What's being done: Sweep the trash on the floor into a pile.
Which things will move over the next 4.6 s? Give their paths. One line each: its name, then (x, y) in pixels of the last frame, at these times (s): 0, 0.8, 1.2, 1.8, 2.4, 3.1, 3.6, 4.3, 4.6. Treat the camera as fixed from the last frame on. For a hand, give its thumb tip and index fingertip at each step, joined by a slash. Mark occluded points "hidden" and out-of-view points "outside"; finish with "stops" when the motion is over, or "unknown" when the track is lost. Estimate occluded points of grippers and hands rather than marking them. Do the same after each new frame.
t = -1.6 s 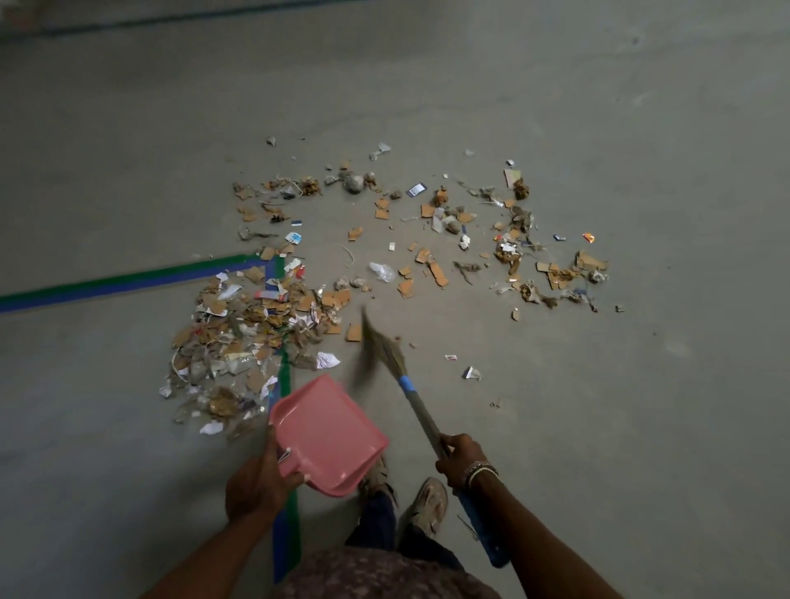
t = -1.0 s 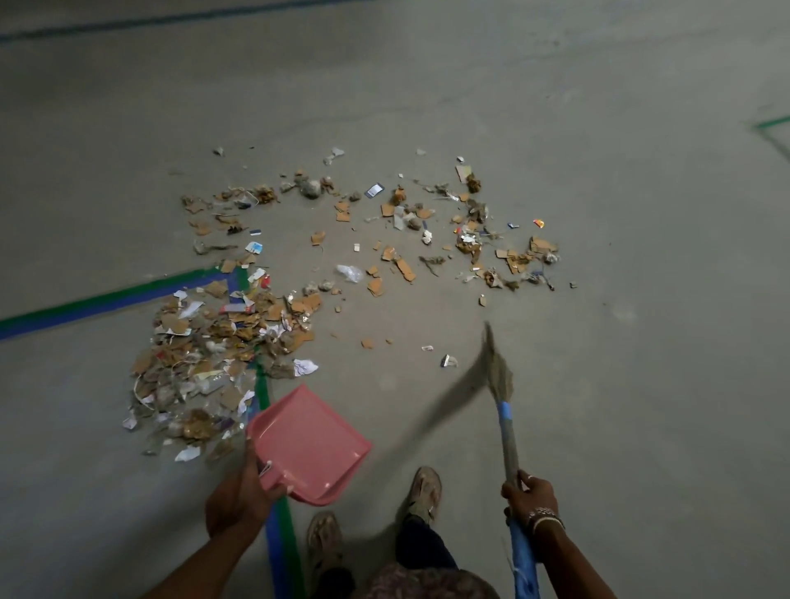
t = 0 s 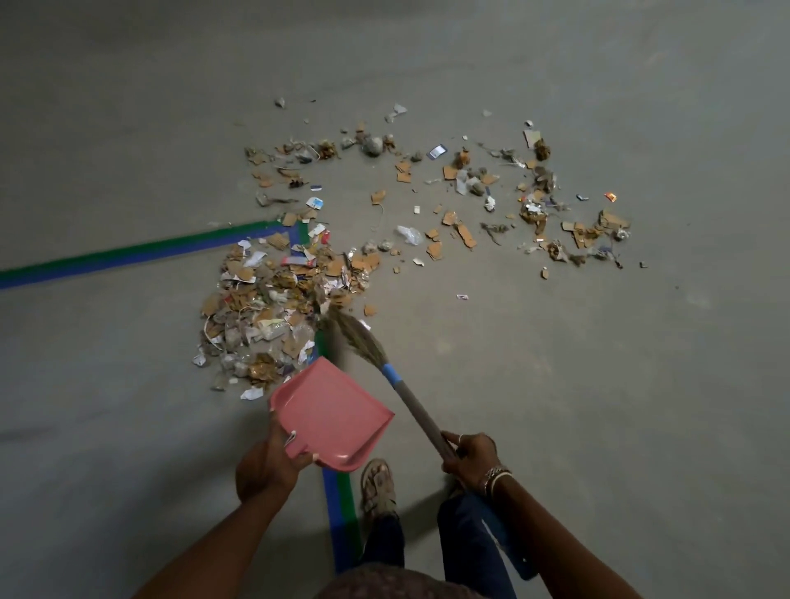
pink plastic dustpan: (331, 415) (336, 411) (357, 402) (478, 331) (567, 290) (589, 250) (599, 267) (560, 284) (513, 279)
grass broom with blue handle: (416, 408) (485, 389) (496, 381) (613, 372) (779, 329) (698, 265) (698, 255) (622, 262) (605, 244)
cardboard and paper trash scraps: (315, 278) (315, 280) (338, 272) (329, 262) (329, 262) (496, 177) (523, 183) (479, 189) (428, 199)
left hand: (318, 452)/(280, 411) (323, 449)/(284, 405) (346, 438)/(304, 394) (469, 364)/(428, 316) (559, 311)/(527, 278) (587, 269)/(551, 238) (608, 292)/(561, 264) (569, 308)/(519, 289) (520, 303)/(470, 286)
right hand: (450, 468)/(447, 436) (496, 451)/(501, 431) (499, 427)/(504, 410) (640, 439)/(634, 409) (775, 368)/(783, 358) (712, 296)/(709, 295) (739, 295)/(720, 280) (670, 292)/(646, 277) (629, 284)/(623, 271)

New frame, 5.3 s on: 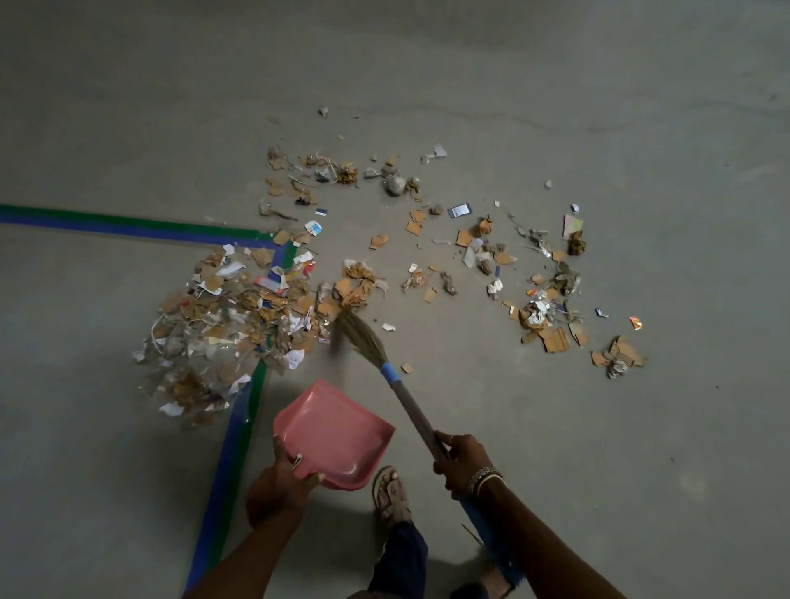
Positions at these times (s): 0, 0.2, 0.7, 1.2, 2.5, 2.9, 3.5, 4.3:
pink plastic dustpan: (332, 436) (335, 432) (330, 443) (346, 437) (546, 408) (529, 404) (499, 406) (394, 437)
grass broom with blue handle: (413, 411) (442, 418) (420, 437) (447, 423) (684, 440) (697, 440) (623, 412) (602, 431)
cardboard and paper trash scraps: (302, 301) (297, 302) (293, 307) (311, 309) (507, 302) (508, 299) (445, 301) (342, 308)
left hand: (325, 467)/(275, 433) (329, 466)/(280, 433) (324, 478)/(274, 442) (341, 476)/(290, 435) (544, 443)/(501, 400) (528, 441)/(486, 402) (496, 442)/(448, 399) (385, 477)/(336, 434)
right hand: (442, 466)/(437, 435) (460, 487)/(466, 454) (430, 492)/(441, 471) (470, 486)/(470, 447) (720, 510)/(702, 482) (744, 524)/(729, 486) (647, 474)/(638, 447) (594, 481)/(609, 472)

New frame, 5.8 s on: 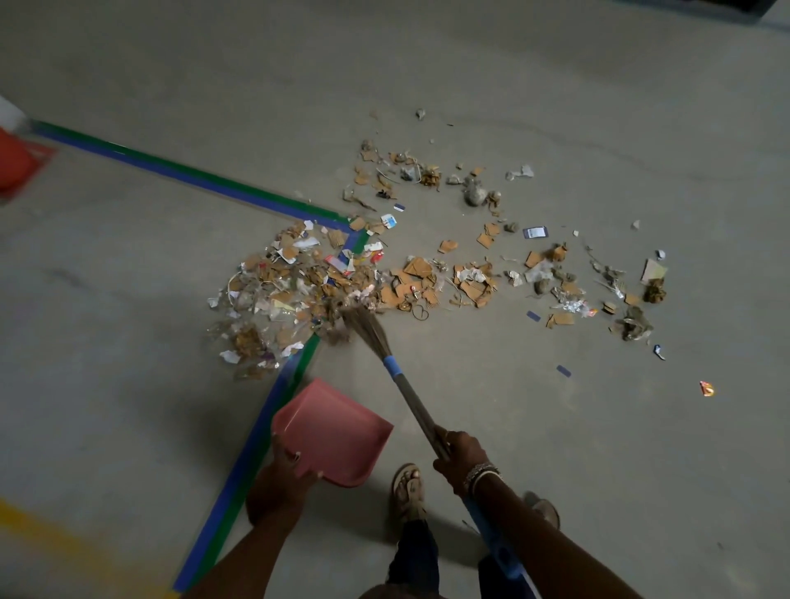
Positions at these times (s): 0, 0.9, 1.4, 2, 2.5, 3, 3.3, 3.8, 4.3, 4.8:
pink plastic dustpan: (331, 433) (519, 379) (637, 378) (631, 383) (613, 372) (547, 353) (521, 354) (510, 351) (495, 357) (510, 340)
grass broom with blue handle: (415, 405) (771, 515) outside (721, 385) (777, 404) (680, 372) (588, 339) (619, 331) (587, 347) (605, 322)
cardboard and paper trash scraps: (358, 284) (472, 283) (564, 277) (506, 269) (516, 257) (462, 257) (428, 252) (427, 244) (415, 241) (424, 239)
left hand: (321, 473)/(279, 434) (506, 412)/(472, 362) (633, 411)/(588, 355) (626, 415)/(581, 359) (612, 403)/(561, 351) (547, 382)/(500, 343) (523, 384)/(471, 349) (513, 380)/(461, 350) (497, 387)/(447, 361) (514, 368)/(463, 338)
right hand: (437, 465)/(436, 438) (759, 579)/(773, 559) outside (745, 441)/(728, 418) outside (691, 418)/(692, 407) (611, 382)/(603, 366) (664, 388)/(649, 360) (614, 391)/(616, 374) (654, 373)/(636, 347)

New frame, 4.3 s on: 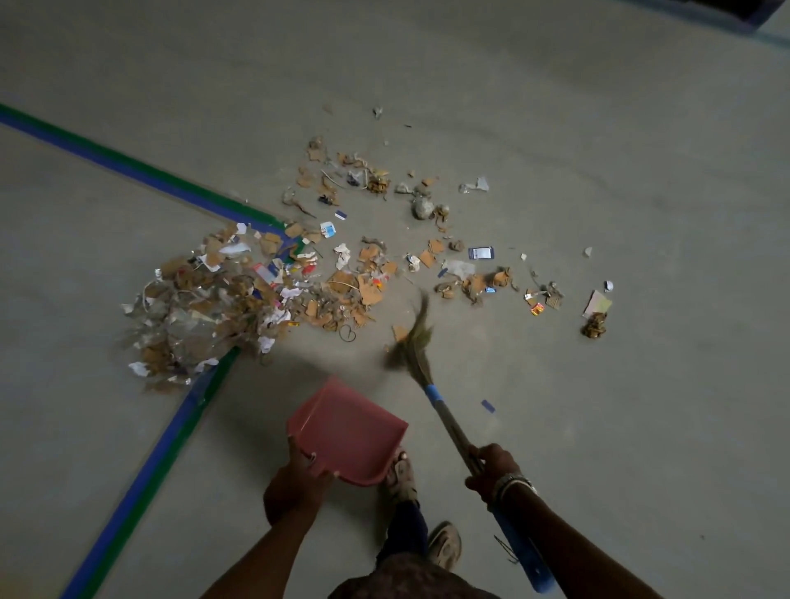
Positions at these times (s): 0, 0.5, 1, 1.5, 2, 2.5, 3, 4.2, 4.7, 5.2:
pink plastic dustpan: (347, 432) (362, 417) (449, 397) (527, 383) (505, 391) (466, 412) (397, 430) (331, 447) (323, 458) (328, 452)
grass broom with blue handle: (452, 426) (473, 400) (673, 444) (663, 379) (609, 361) (653, 394) (493, 377) (410, 372) (459, 436) (401, 404)
cardboard and paper trash scraps: (278, 290) (287, 289) (368, 281) (421, 270) (412, 265) (385, 273) (316, 292) (250, 300) (244, 307) (240, 309)
left hand: (338, 470)/(292, 434) (354, 454)/(309, 411) (442, 432)/(405, 391) (527, 414)/(481, 378) (502, 422)/(449, 386) (464, 446)/(409, 411) (391, 467)/(335, 434) (327, 486)/(268, 460) (321, 498)/(260, 472) (326, 489)/(266, 460)
right hand: (464, 484)/(477, 460) (508, 469)/(501, 433) (661, 495)/(676, 474) (671, 430)/(668, 411) (656, 434)/(641, 399) (654, 442)/(663, 432) (525, 433)/(517, 410) (451, 442)/(444, 410) (474, 492)/(485, 479) (447, 466)/(435, 426)

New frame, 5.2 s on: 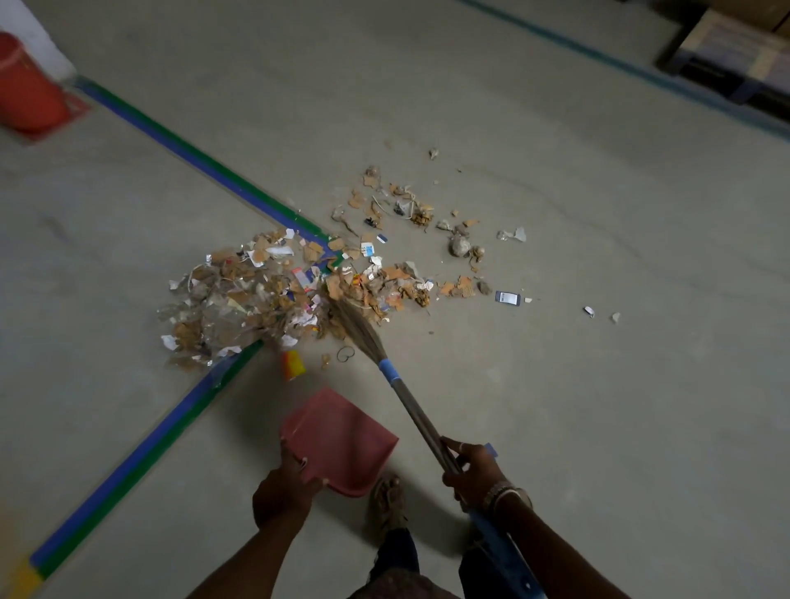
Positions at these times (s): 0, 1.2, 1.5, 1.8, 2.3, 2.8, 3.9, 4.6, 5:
pink plastic dustpan: (338, 442) (486, 348) (497, 339) (511, 333) (521, 329) (513, 321) (429, 356) (322, 400) (276, 407)
grass broom with blue handle: (415, 411) (580, 337) (571, 328) (664, 339) (706, 354) (585, 328) (496, 312) (415, 368) (361, 330)
cardboard and paper trash scraps: (290, 293) (396, 252) (419, 244) (432, 240) (467, 244) (409, 244) (344, 258) (280, 272) (254, 274)
left hand: (330, 476)/(281, 437) (477, 369)/(441, 332) (492, 363)/(453, 326) (507, 357)/(470, 322) (518, 349)/(479, 320) (509, 344)/(474, 310) (434, 382)/(383, 369) (317, 431)/(266, 414) (268, 439)/(216, 419)
right hand: (449, 480)/(443, 439) (590, 376)/(589, 364) (612, 379)/(597, 354) (683, 392)/(680, 371) (704, 385)/(709, 375) (618, 378)/(606, 355) (537, 362)/(524, 337) (431, 415)/(433, 388) (384, 383)/(386, 352)

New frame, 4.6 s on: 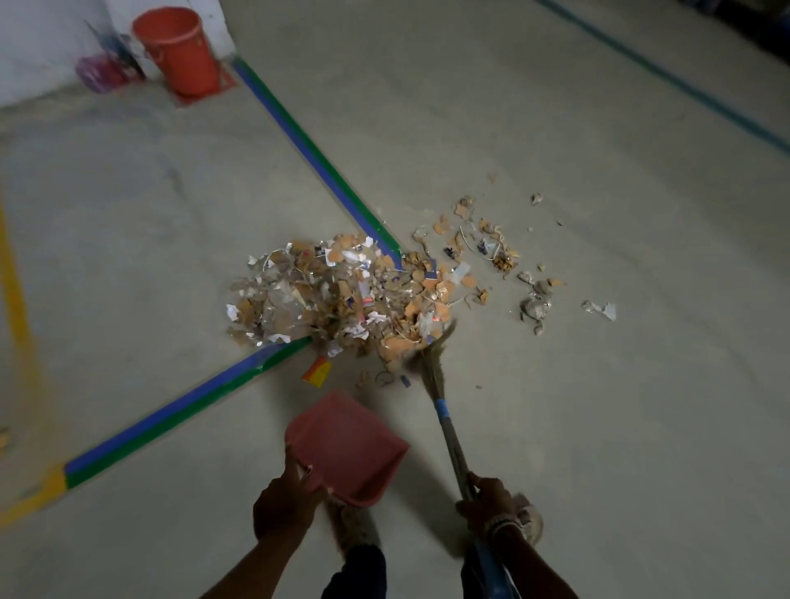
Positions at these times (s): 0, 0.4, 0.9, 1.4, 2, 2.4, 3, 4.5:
pink plastic dustpan: (346, 447) (299, 438) (280, 456) (261, 460) (226, 486) (223, 482) (308, 392) (493, 325)
grass broom with blue handle: (453, 445) (408, 387) (407, 479) (374, 420) (330, 462) (361, 418) (484, 406) (602, 351)
cardboard and paper trash scraps: (346, 294) (321, 289) (310, 287) (306, 287) (297, 292) (298, 287) (311, 278) (428, 248)
left hand: (330, 481)/(286, 442) (280, 470)/(240, 428) (261, 491)/(220, 447) (239, 492)/(199, 453) (200, 517)/(161, 483) (204, 515)/(161, 478) (291, 423)/(259, 374) (485, 339)/(451, 305)
right hand: (455, 508)/(466, 475) (415, 458)/(427, 421) (415, 541)/(424, 535) (377, 491)/(393, 454) (352, 524)/(368, 483) (375, 474)/(384, 448) (499, 488)/(505, 448) (635, 412)/(626, 384)

